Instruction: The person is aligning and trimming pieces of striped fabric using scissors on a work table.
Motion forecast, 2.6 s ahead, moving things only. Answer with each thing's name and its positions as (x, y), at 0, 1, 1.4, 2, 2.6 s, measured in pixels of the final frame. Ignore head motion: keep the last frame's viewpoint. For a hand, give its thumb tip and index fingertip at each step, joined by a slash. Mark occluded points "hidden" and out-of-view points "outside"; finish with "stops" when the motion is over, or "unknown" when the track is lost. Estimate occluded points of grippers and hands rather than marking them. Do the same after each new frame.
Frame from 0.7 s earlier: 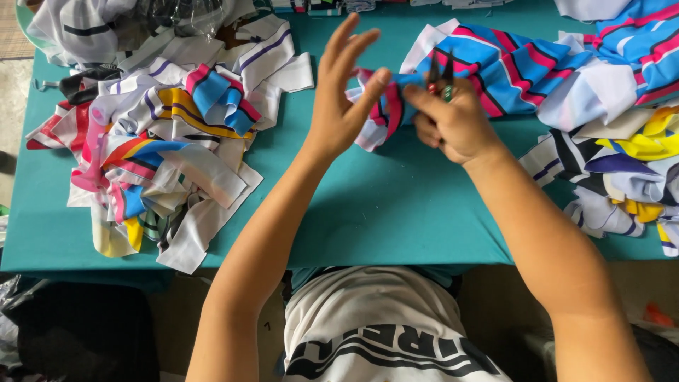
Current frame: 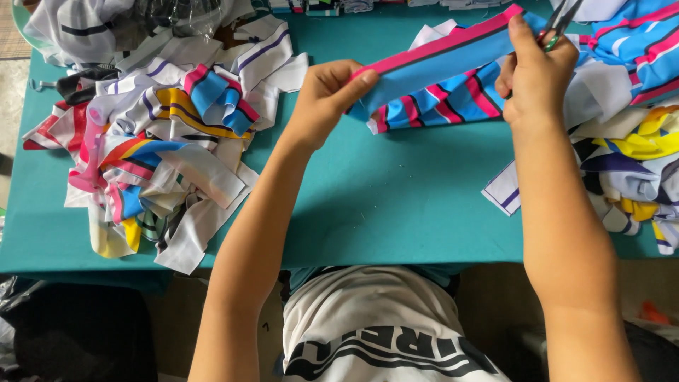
small thread scissors: (558, 23) (523, 29) (425, 91) (491, 41) (478, 52)
blue fabric strip with pink edge: (440, 58) (421, 62) (221, 52) (242, 67) (242, 67)
blue and pink striped fabric piece: (462, 98) (462, 98) (478, 65) (447, 72) (404, 79)
left hand: (371, 79)/(373, 95) (372, 78)/(370, 86) (226, 22)/(212, 35) (399, 97)/(394, 103) (360, 74)/(337, 27)
right hand: (516, 15)/(525, 55) (481, 35)/(489, 48) (419, 104)/(419, 93) (465, 36)/(461, 34) (456, 63)/(464, 45)

